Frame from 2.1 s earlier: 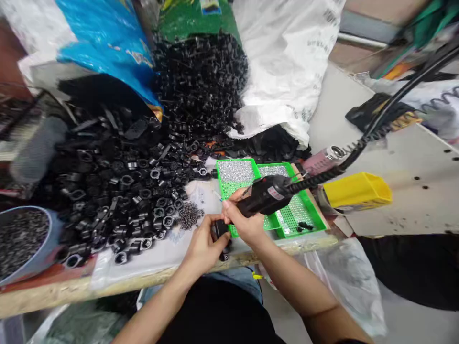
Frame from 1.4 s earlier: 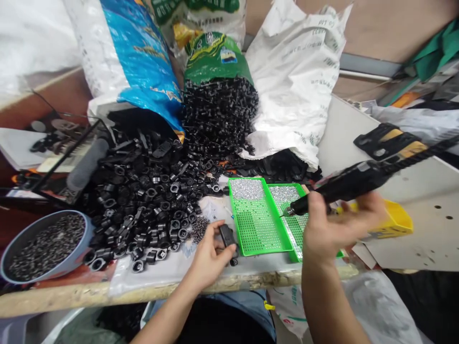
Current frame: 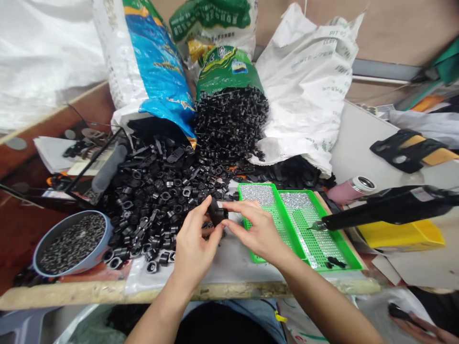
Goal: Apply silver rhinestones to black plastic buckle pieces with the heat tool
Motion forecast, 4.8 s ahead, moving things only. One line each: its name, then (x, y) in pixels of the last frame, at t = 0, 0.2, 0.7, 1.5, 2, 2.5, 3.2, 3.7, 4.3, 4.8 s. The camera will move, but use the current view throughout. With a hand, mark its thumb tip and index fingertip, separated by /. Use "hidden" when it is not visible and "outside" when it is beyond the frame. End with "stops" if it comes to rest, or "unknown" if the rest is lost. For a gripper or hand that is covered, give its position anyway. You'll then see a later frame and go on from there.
black corded electric screwdriver: (391, 207) (391, 207) (391, 207) (402, 237) (397, 238) (344, 231) (296, 226) (436, 196) stops
black plastic buckle assembly: (217, 213) (219, 214) (234, 217) (243, 242) (243, 243) (242, 247) (241, 247) hidden hidden hidden
left hand: (219, 224)/(211, 198) (221, 224)/(217, 199) (239, 230)/(240, 219) (252, 245)/(243, 236) (250, 246)/(242, 234) (250, 250)/(248, 239) (249, 250)/(247, 242) unknown
right hand: (224, 220)/(221, 206) (227, 220)/(225, 211) (248, 222)/(253, 220) (345, 222)/(353, 225) (344, 223)/(351, 228) (279, 224)/(286, 216) (255, 223)/(260, 219) (312, 196)/(327, 190) (238, 166)/(234, 165) (226, 211)/(224, 206)

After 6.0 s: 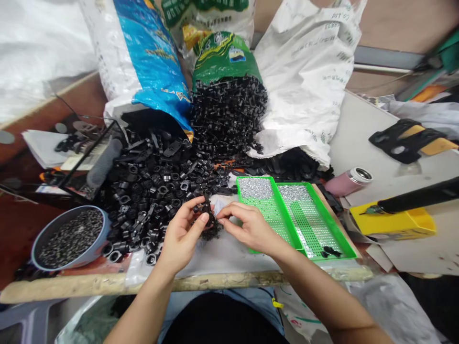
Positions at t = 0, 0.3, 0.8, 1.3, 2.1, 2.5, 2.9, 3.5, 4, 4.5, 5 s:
black plastic piece with ball-ended arms: (206, 211) (205, 210) (200, 216) (202, 215) (217, 227) (193, 232) (195, 225) (193, 214) (200, 212) (205, 219) (209, 213)
left hand: (209, 213)/(205, 199) (207, 210)/(199, 195) (200, 211)/(195, 199) (204, 217)/(201, 205) (219, 230)/(218, 217) (191, 228)/(192, 217) (194, 222)/(192, 211) (195, 215)/(192, 203) (202, 215)/(198, 199) (203, 216)/(199, 205) (208, 220)/(208, 210)
right hand: (221, 220)/(217, 222) (224, 225)/(212, 224) (222, 227)/(216, 225) (224, 218)/(220, 219) (224, 219)/(224, 224) (220, 212)/(215, 211) (216, 207)/(212, 208) (215, 203)/(212, 206) (216, 220)/(214, 222) (220, 229)/(213, 223) (215, 222)/(216, 217)

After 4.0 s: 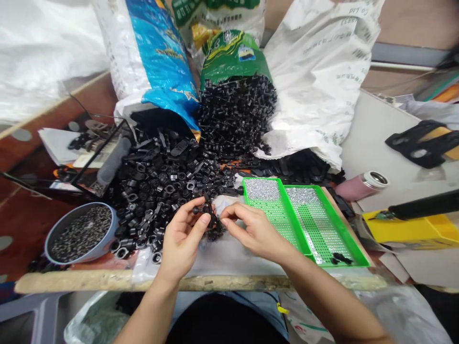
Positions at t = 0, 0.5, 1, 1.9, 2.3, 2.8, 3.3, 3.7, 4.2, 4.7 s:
black plastic piece with ball-ended arms: (207, 212) (213, 219) (216, 214) (234, 193) (241, 218) (243, 220) (249, 213) (247, 214) (246, 226) (245, 223)
black plastic buckle housing: hidden hidden hidden hidden (226, 211) (233, 229) (234, 236) (233, 235) (234, 222) (235, 220)
left hand: (210, 215)/(205, 199) (210, 216)/(206, 205) (216, 221)/(215, 211) (216, 192)/(225, 183) (229, 222)/(235, 205) (232, 226)/(230, 200) (233, 230)/(233, 208) (231, 228)/(233, 208) (235, 223)/(230, 197) (236, 222)/(233, 199)
right hand: (223, 220)/(221, 223) (227, 230)/(221, 224) (222, 223)/(223, 218) (239, 198)/(233, 194) (243, 221)/(237, 220) (245, 220)/(235, 219) (246, 211)/(248, 204) (244, 213)/(245, 205) (241, 216)/(245, 212) (241, 215)/(246, 211)

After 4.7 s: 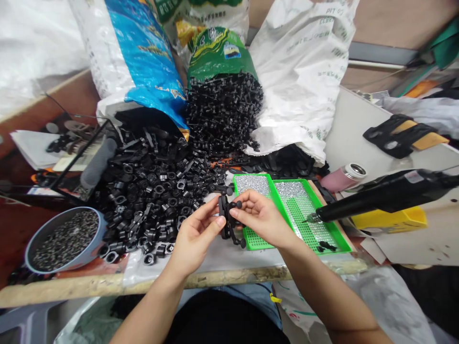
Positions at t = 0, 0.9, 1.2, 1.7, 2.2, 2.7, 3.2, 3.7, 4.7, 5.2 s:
black corded electric screwdriver: (380, 194) (380, 194) (380, 194) (380, 194) (380, 194) (380, 194) (380, 194) (380, 194) (380, 194) (342, 190)
black plastic piece with ball-ended arms: (233, 220) (231, 225) (227, 221) (222, 206) (227, 211) (220, 226) (222, 238) (231, 240) (246, 266) (236, 233)
black plastic buckle housing: (224, 217) (228, 218) (223, 212) (217, 199) hidden hidden hidden hidden hidden hidden
flat black plastic cover plate: hidden hidden hidden (243, 200) (223, 204) (219, 219) (222, 230) (229, 234) (245, 260) hidden
left hand: (224, 219)/(221, 196) (234, 222)/(228, 209) (228, 210)/(219, 213) (224, 200)/(213, 201) (225, 207)/(218, 198) (225, 228)/(211, 221) (220, 242)/(222, 223) (218, 239)/(222, 235) (241, 271)/(247, 240) (242, 246)/(238, 225)
right hand: (228, 212)/(234, 207) (237, 215)/(239, 212) (270, 155)/(273, 155) (251, 192)/(250, 198) (232, 206)/(232, 211) (231, 228)/(219, 218) (233, 235)/(223, 226) (247, 219)/(230, 216) (266, 238)/(257, 227) (303, 193)/(309, 188)

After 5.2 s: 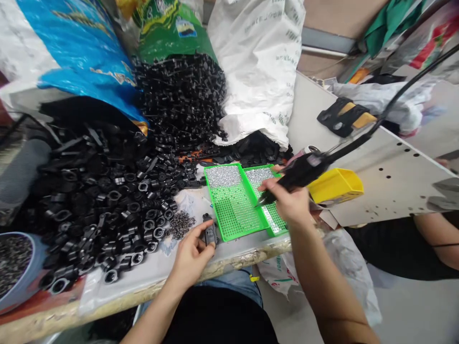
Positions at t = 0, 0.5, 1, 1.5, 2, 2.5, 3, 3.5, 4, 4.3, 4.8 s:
black corded electric screwdriver: (298, 176) (276, 198) (259, 207) (268, 199) (274, 194) (274, 196) (274, 197) (273, 210) (250, 217) (256, 207) (272, 189)
left hand: (216, 244)/(212, 223) (217, 242)/(213, 222) (216, 244)/(216, 224) (215, 246)/(217, 232) (215, 234)/(212, 219) (214, 234)/(211, 219) (214, 234)/(211, 219) (215, 234)/(212, 218) (215, 234)/(213, 218) (215, 238)/(208, 213) (217, 236)/(209, 222)
right hand: (267, 183)/(272, 177) (244, 198)/(252, 196) (226, 208)/(233, 199) unknown

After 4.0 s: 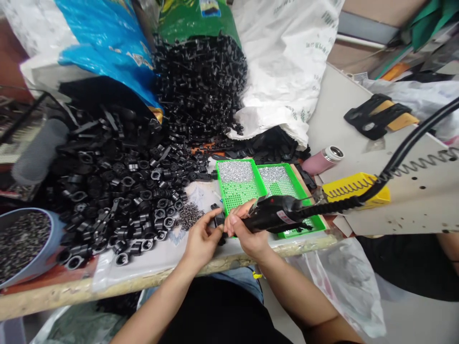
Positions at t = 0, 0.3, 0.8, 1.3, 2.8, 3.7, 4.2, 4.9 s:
black corded electric screwdriver: (273, 214) (285, 204) (296, 187) (305, 192) (375, 175) stops
black plastic piece with ball-ended arms: (218, 223) (218, 224) (219, 228) (220, 230) (186, 213) (188, 198) (196, 202) (203, 203)
left hand: (224, 226)/(221, 211) (224, 230)/(217, 205) (225, 229)/(218, 214) (225, 229)/(219, 214) (193, 220)/(178, 194) (197, 213)/(180, 181) (201, 215)/(194, 185) (210, 217)/(202, 185)
right hand: (230, 215)/(235, 219) (241, 213)/(244, 204) (259, 187)/(266, 186) (262, 187)/(269, 186) (235, 179)/(243, 173) (197, 205)/(195, 190) (201, 208)/(206, 202) (211, 211)/(210, 197)

